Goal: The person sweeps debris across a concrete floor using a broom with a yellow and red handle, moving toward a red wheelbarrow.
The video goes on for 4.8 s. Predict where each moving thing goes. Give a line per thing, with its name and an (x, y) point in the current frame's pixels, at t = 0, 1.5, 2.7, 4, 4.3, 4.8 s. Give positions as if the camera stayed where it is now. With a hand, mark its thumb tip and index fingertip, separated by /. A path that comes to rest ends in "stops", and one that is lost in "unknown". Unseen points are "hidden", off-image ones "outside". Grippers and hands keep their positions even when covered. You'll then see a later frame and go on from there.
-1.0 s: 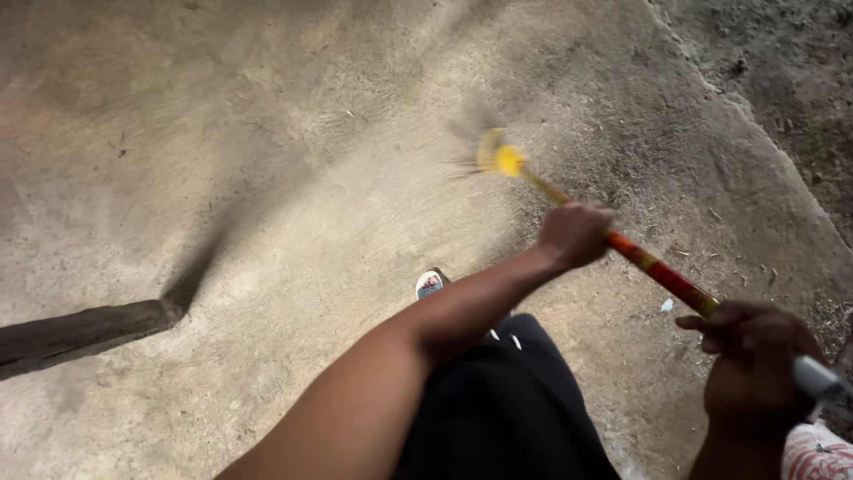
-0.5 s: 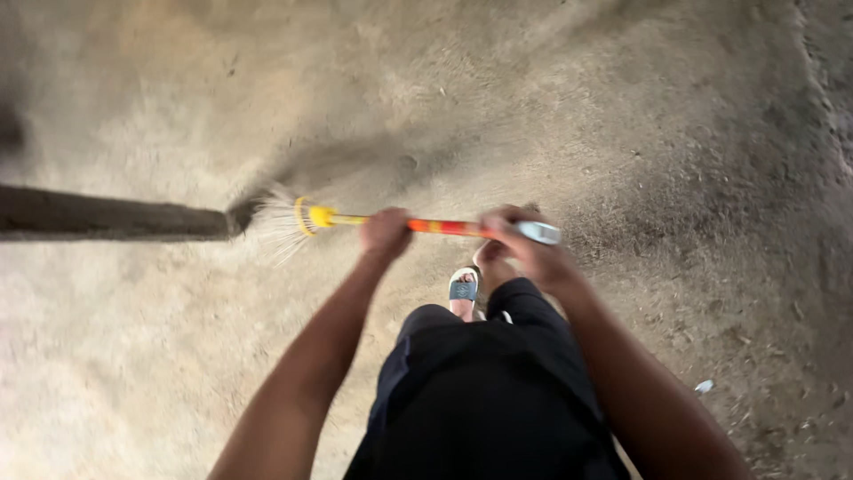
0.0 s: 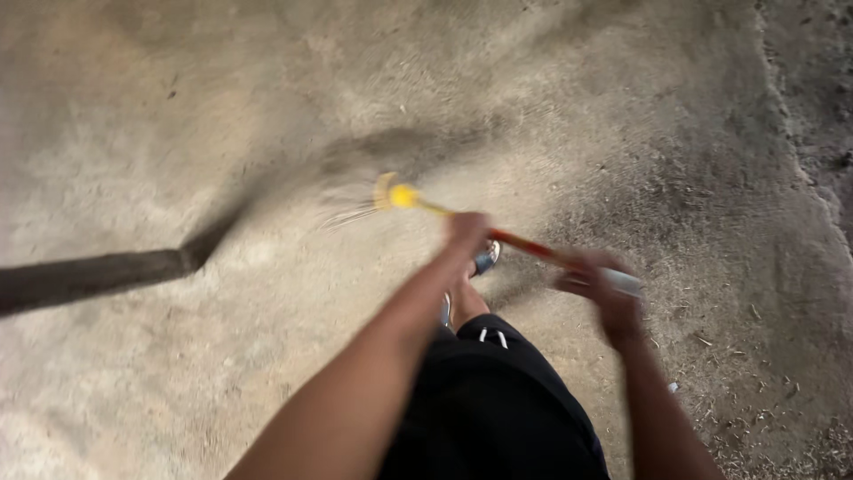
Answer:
broom with yellow and red handle: (488, 232) (452, 116) (312, 102) (285, 41) (291, 30) (612, 24)
left hand: (482, 230)/(481, 234) (466, 131)/(463, 146) (326, 132)/(322, 134) (293, 64)/(292, 68) (312, 57)/(307, 62) (613, 66)/(607, 73)
right hand: (590, 253)/(570, 257) (516, 100)/(507, 114) (348, 61)/(344, 81) (359, 28)/(354, 40) outside (701, 1)/(679, 17)

